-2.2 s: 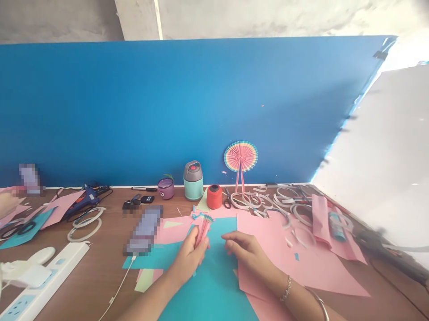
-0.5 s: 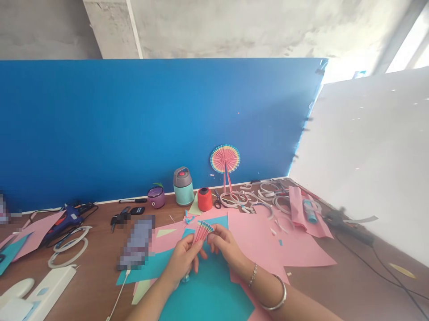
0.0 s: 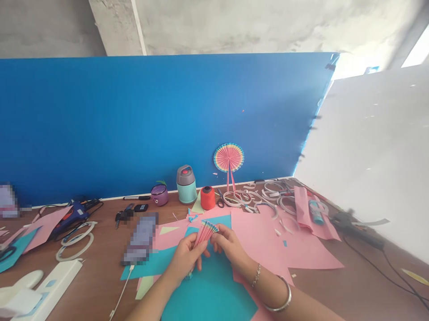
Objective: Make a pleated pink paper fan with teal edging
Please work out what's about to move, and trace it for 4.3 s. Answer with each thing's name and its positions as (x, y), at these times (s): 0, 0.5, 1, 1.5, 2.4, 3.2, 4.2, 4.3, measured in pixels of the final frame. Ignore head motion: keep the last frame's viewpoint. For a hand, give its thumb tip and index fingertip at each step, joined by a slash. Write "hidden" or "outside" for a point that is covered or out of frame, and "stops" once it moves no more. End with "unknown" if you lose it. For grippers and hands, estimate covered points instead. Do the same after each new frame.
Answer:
pleated pink paper with teal edging: (200, 243) (199, 244) (199, 245) (200, 244) (201, 247) (203, 249) (204, 253) (203, 253)

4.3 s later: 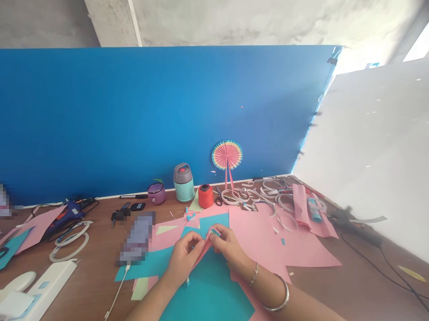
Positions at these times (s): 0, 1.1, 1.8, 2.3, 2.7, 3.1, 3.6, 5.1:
pleated pink paper with teal edging: (200, 252) (199, 255) (201, 251) (204, 247) (205, 255) (204, 251) (204, 243) (204, 240)
left hand: (207, 239)/(204, 248) (206, 236)/(202, 247) (201, 240)/(207, 237) (201, 242)/(208, 233) (203, 241)/(209, 232) (209, 258)/(204, 227) (193, 248)/(205, 234) (199, 242)/(202, 237)

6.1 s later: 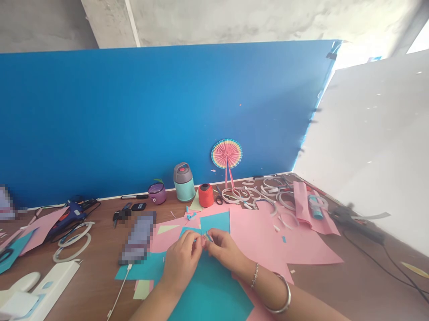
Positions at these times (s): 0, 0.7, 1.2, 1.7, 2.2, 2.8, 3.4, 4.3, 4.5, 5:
left hand: (199, 239)/(201, 245) (199, 240)/(207, 233) (200, 239)/(209, 236) (198, 239)/(205, 237) (198, 243)/(206, 240) (195, 242)/(205, 245) (199, 242)/(208, 238) (202, 242)/(207, 241) (199, 241)/(206, 244) (202, 242)/(208, 240)
right hand: (203, 242)/(206, 248) (206, 230)/(208, 239) (207, 233)/(209, 241) (211, 237)/(210, 242) (206, 233)/(209, 243) (205, 233)/(209, 243) (207, 238)/(206, 243) stops

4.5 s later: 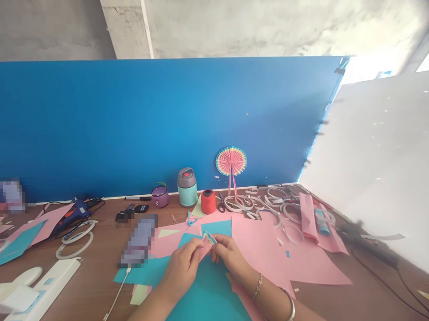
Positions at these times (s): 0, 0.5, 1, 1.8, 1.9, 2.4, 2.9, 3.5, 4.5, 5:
pleated pink paper with teal edging: (202, 250) (202, 249) (201, 251) (200, 251) (199, 251) (200, 254) (195, 272) (198, 254) (197, 243) (198, 244)
left hand: (199, 248)/(207, 252) (202, 250)/(208, 248) (202, 251)/(208, 249) (207, 250)/(210, 251) (207, 251)/(209, 251) (208, 252)/(208, 252) (208, 248)/(207, 251) (205, 242)/(202, 220) (201, 230)/(190, 214) (200, 231)/(188, 214)
right hand: (210, 246)/(208, 251) (210, 246)/(207, 251) (208, 245)/(207, 251) (212, 247)/(208, 250) (212, 247)/(207, 246) (212, 249)/(211, 254) (210, 248)/(211, 255) (214, 236)/(210, 238) (208, 256)/(204, 241) (209, 258)/(205, 260)

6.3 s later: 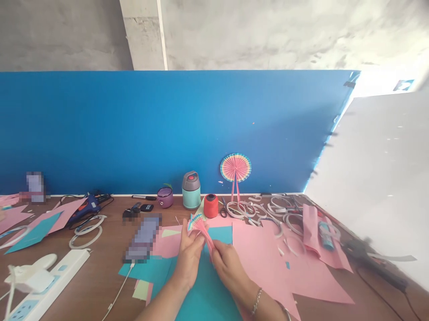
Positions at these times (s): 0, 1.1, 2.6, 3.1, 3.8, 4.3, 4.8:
pleated pink paper with teal edging: (206, 235) (204, 239) (217, 245) (208, 239) (207, 239) (198, 232) (186, 234)
flat pink paper sheet: (259, 262) (259, 262) (259, 262) (259, 262) (259, 262) (259, 262) (252, 271)
left hand: (203, 234)/(188, 218) (204, 233)/(207, 238) (217, 249)/(215, 248) (206, 241)/(209, 243) (201, 239)/(207, 242) (194, 235)/(199, 237) (185, 236)/(186, 234)
right hand: (214, 249)/(211, 260) (208, 254)/(208, 263) (215, 242)/(216, 241) (215, 244)/(211, 233) (222, 241)/(214, 237) (228, 229)/(227, 212) (269, 241)/(266, 236)

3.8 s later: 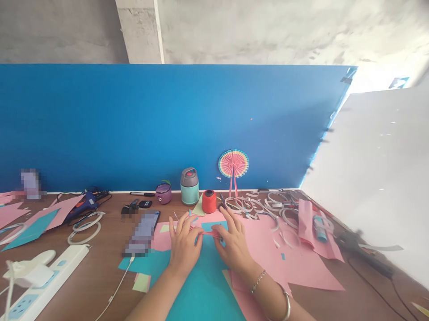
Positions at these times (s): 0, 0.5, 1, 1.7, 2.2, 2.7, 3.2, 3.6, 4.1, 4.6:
pleated pink paper with teal edging: (205, 233) (197, 226) (184, 228) stops
flat pink paper sheet: (257, 256) (257, 256) (249, 263) (221, 269) (229, 275) (226, 268) stops
white tape roll: hidden hidden hidden hidden hidden hidden hidden hidden (252, 207) (246, 194)
left hand: (200, 233)/(206, 235) (193, 230)/(197, 231) (184, 231)/(185, 229) (222, 269)/(231, 250) (222, 284)/(229, 256) (216, 263)/(224, 251) (216, 260)/(226, 256) (217, 260)/(227, 257) (218, 261)/(227, 257) (219, 266)/(228, 262)
right hand: (220, 235)/(212, 231) (226, 223)/(225, 206) (265, 234)/(263, 229) (238, 230)/(238, 233) (245, 227)/(240, 230) (257, 223)/(258, 230) (262, 226)/(256, 226) (260, 226)/(255, 228) (250, 217)/(245, 210) (243, 201)/(241, 202)

